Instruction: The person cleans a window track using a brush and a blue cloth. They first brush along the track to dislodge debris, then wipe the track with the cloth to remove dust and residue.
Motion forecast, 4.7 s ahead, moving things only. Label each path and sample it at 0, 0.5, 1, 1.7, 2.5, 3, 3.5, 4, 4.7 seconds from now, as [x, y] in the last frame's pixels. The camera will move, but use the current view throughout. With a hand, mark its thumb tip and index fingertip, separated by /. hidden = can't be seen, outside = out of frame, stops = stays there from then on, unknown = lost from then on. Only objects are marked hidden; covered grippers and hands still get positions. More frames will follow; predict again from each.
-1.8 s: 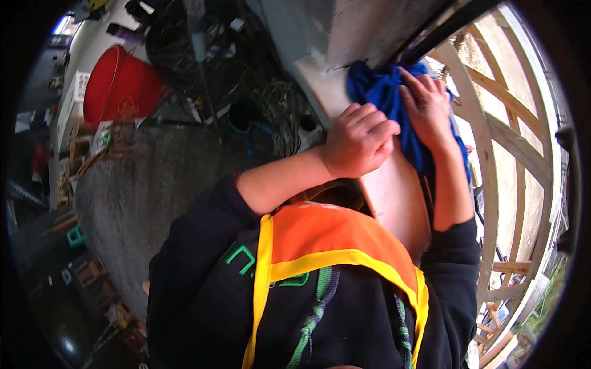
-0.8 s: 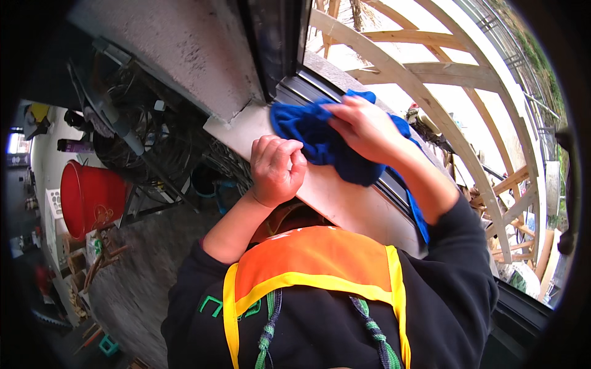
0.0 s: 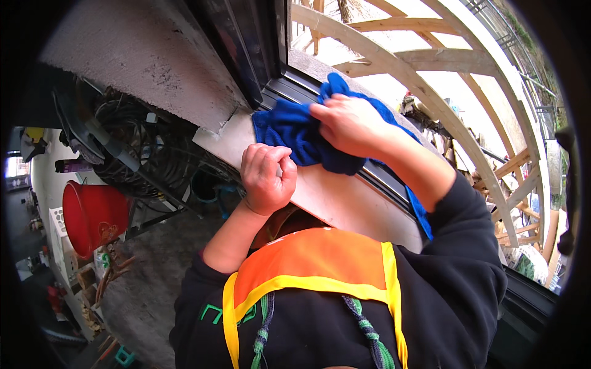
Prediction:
blue cloth: [312, 137] [320, 140] [341, 158] [387, 170] [445, 216] [407, 169] [411, 165] [475, 192] [446, 208]
paintbrush with orange handle: hidden hidden hidden [453, 258] [462, 280] [461, 218] [481, 228] [520, 253] [509, 253]
left hand: [282, 155]/[286, 150] [284, 155]/[287, 151] [285, 156]/[288, 151] [343, 147]/[347, 128] [424, 197]/[443, 202] [349, 85]/[383, 91] [352, 115]/[314, 89] [413, 133]/[424, 108] [396, 165]/[405, 162]
right hand: [319, 123]/[315, 114] [323, 115]/[326, 109] [331, 129]/[317, 117] [449, 184]/[446, 166] [463, 269]/[467, 264] [450, 213]/[453, 209] [465, 221]/[463, 216] [515, 251]/[509, 225] [503, 258]/[501, 225]

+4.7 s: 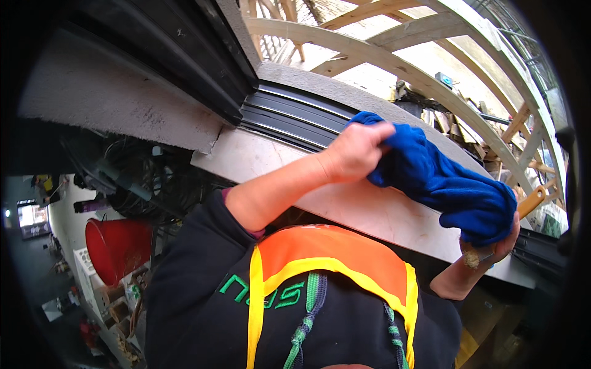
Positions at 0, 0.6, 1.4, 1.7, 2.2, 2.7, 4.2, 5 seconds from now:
blue cloth: [434, 177] [400, 167] [429, 191] [448, 185] [448, 185] [423, 184] [456, 197] [454, 193]
paintbrush with orange handle: [521, 212] [479, 231] [496, 253] [465, 208] [331, 153] [366, 134] [426, 180] [421, 178]
small blue pointed scraper: [495, 257] [495, 257] [495, 244] [452, 197] [319, 161] [360, 137] [431, 178] [429, 176]
left hand: [379, 148]/[387, 142] [248, 76]/[239, 62] [391, 162]/[402, 147] [455, 213]/[459, 164] [322, 109]/[335, 112] [353, 138]/[366, 125] [418, 181]/[424, 171] [415, 181]/[422, 169]
right hand: [517, 219]/[508, 184] [466, 222]/[468, 202] [490, 252]/[495, 249] [453, 207]/[458, 196] [369, 193]/[373, 160] [463, 218]/[484, 206] [490, 208]/[501, 208] [507, 223]/[506, 227]

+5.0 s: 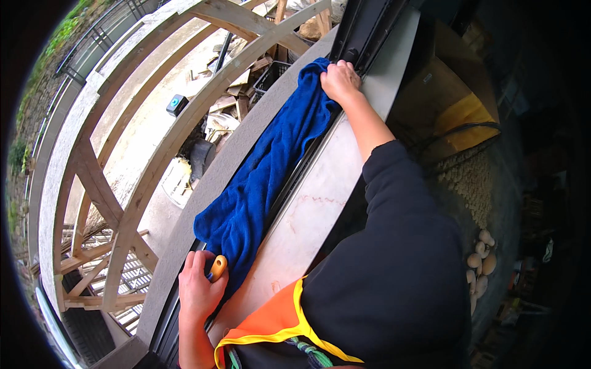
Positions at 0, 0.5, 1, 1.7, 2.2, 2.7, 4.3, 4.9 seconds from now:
blue cloth: [266, 166] [269, 162] [270, 167] [270, 156] [266, 168] [250, 201] stops
paintbrush with orange handle: [217, 269] [218, 270] [219, 270] [217, 267] [218, 264] [186, 251] [209, 249] [208, 249]
small blue pointed scraper: [210, 276] [212, 277] [211, 278] [211, 275] hidden hidden [354, 65] [350, 66]
left hand: [222, 271]/[211, 260] [224, 271]/[212, 259] [225, 270]/[213, 260] [222, 269]/[211, 259] [221, 267]/[212, 257] [239, 264]/[240, 252] [241, 239]/[228, 216] [240, 239]/[227, 216]
right hand: [322, 77]/[329, 75] [326, 67]/[335, 61] [317, 67]/[334, 62] [324, 74]/[331, 74] [317, 102]/[319, 103] [260, 221]/[252, 208] [356, 64]/[359, 63] [351, 61]/[354, 63]

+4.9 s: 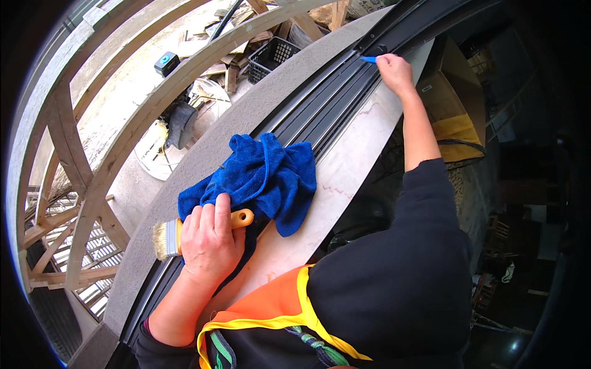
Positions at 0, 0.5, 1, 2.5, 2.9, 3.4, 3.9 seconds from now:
small blue pointed scraper: [370, 60] [374, 59] [367, 57] [341, 84] [349, 75] [389, 74] [379, 64]
right hand: [375, 56]/[374, 58] [372, 61]/[373, 57] [364, 59]/[372, 61] [353, 80]/[349, 82] [351, 77]/[352, 71] [386, 74]/[392, 71] [375, 68]/[380, 61]

